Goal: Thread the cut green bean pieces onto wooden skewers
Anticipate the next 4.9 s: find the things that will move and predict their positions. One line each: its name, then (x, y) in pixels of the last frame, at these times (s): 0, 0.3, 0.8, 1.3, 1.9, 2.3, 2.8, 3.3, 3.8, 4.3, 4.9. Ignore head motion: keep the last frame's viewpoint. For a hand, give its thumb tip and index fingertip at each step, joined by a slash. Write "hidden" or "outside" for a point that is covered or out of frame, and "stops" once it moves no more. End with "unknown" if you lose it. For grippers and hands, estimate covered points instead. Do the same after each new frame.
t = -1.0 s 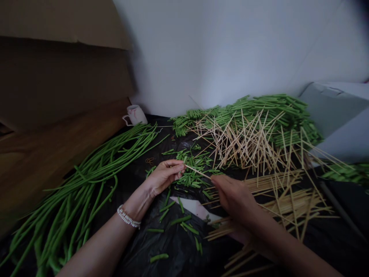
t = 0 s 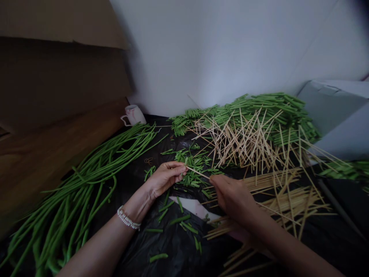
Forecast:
cut green bean piece: (185, 167) (185, 167) (196, 180) hidden hidden hidden hidden hidden hidden hidden hidden
cut green bean piece: hidden hidden hidden hidden hidden hidden (176, 166) (180, 163) (181, 165) (182, 166) (184, 167)
left hand: (187, 168)/(185, 166) (188, 169)/(186, 167) (199, 180)/(198, 178) (185, 169)/(186, 167) (179, 165)/(181, 164) (176, 169)/(170, 171) (179, 166)/(177, 168) (182, 164)/(185, 163) (183, 165)/(185, 165) (184, 166)/(184, 167) (186, 167)/(185, 168)
right hand: (218, 185)/(212, 189) (219, 187)/(213, 191) (214, 187)/(208, 193) (217, 178)/(212, 180) (218, 179)/(213, 181) (219, 180)/(213, 181) (218, 180)/(212, 180) (221, 182)/(208, 175) (222, 184)/(208, 176) (220, 185)/(208, 176) (216, 184)/(206, 182)

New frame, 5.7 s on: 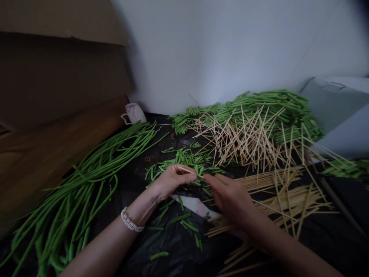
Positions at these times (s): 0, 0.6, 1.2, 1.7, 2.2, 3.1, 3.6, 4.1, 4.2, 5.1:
wooden skewer: (199, 176) (205, 175) (231, 154) hidden hidden hidden hidden hidden hidden hidden
pile of bare wooden skewers: (274, 195) (274, 195) (274, 195) (274, 195) (274, 195) (254, 193) (258, 194) (247, 193) (244, 191) (253, 190)
left hand: (197, 177)/(196, 175) (201, 183)/(206, 174) (184, 163)/(185, 161) (186, 164)/(186, 162) (186, 164)/(186, 163) (189, 166)/(188, 165) stops
right hand: (217, 186)/(203, 179) (215, 183)/(206, 183) (254, 160)/(237, 154) (310, 157)/(287, 153) (323, 219)/(286, 202) (283, 178)/(256, 169) (305, 226)/(277, 210) (266, 197)/(259, 195) (269, 191)/(251, 180) (331, 208)/(316, 210)

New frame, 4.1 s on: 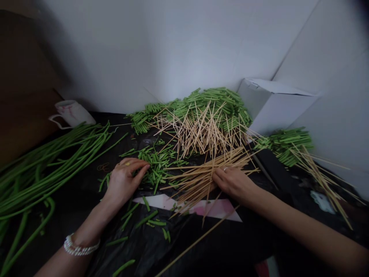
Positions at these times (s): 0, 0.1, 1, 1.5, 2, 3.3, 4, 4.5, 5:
pile of bare wooden skewers: (208, 178) (205, 177) (212, 175) (212, 175) (208, 175) (193, 176) stops
left hand: (149, 167)/(150, 166) (149, 168)/(150, 166) (150, 168)/(150, 166) (151, 168)/(151, 167) (151, 168)/(151, 167) (116, 159)/(119, 158) (130, 171)/(133, 169) (129, 165)/(135, 163) (130, 163)/(134, 160)
right hand: (220, 177)/(215, 178) (221, 172)/(208, 167) (257, 173)/(251, 178) (240, 174)/(238, 177) (235, 175)/(231, 176) unknown

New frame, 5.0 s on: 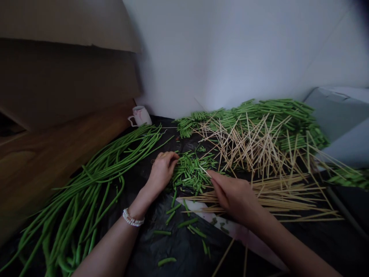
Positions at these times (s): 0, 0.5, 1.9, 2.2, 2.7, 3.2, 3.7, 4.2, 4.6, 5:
cut green bean piece: (177, 158) (194, 165) (196, 170) (197, 172) (200, 175) (209, 173) (208, 175) (206, 177) stops
cut green bean piece: hidden hidden hidden hidden hidden hidden (177, 167) (187, 165) (189, 166) (190, 168)
left hand: (179, 162)/(181, 160) (193, 168)/(193, 164) (198, 173)/(195, 169) (199, 175)/(196, 172) (201, 176)/(198, 173) (182, 158)/(181, 157) (177, 168)/(179, 168) (188, 165)/(188, 163) (190, 167)/(191, 165) (191, 168)/(192, 168)
right hand: (215, 183)/(205, 172) (214, 181)/(203, 174) (215, 186)/(206, 184) (215, 187)/(205, 187) (213, 186)/(204, 185) (218, 181)/(209, 180) (216, 182)/(208, 181) (215, 183)/(207, 183) (215, 183)/(208, 183) (216, 184)/(209, 186)

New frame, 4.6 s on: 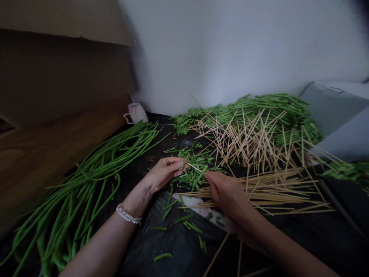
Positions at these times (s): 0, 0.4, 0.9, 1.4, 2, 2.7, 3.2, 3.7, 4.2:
cut green bean piece: (185, 162) (186, 164) (186, 164) (187, 166) (188, 167) (189, 166) (190, 167) (199, 176) (202, 169)
left hand: (185, 163)/(187, 162) (186, 165)/(188, 165) (188, 165)/(188, 165) (188, 167)/(188, 167) (190, 167)/(189, 167) (191, 166)/(190, 166) (192, 167)/(192, 167) (199, 175)/(197, 175) (175, 159)/(175, 158)
right hand: (211, 179)/(204, 179) (212, 180)/(205, 182) (212, 181)/(205, 182) (212, 183)/(205, 185) (207, 181)/(206, 193) (210, 181)/(204, 188) (209, 181)/(207, 191) (207, 182)/(201, 188) (213, 178)/(205, 177)

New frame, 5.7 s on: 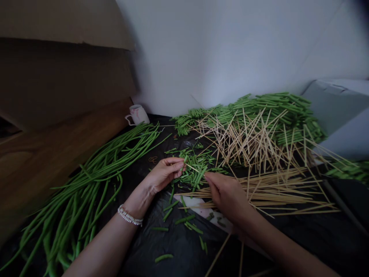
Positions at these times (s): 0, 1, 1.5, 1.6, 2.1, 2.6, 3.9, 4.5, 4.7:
cut green bean piece: (184, 163) (189, 167) (196, 175) (196, 175) (200, 167) (199, 169) (196, 175) stops
cut green bean piece: hidden hidden hidden hidden hidden (178, 169) (184, 165) (186, 166) (187, 167)
left hand: (185, 165)/(185, 162) (190, 168)/(187, 167) (197, 176)/(195, 175) (196, 175)/(195, 174) (177, 170)/(176, 169) (179, 168)/(175, 168) (185, 168)/(184, 163) (187, 166)/(187, 166) (187, 168)/(187, 166)

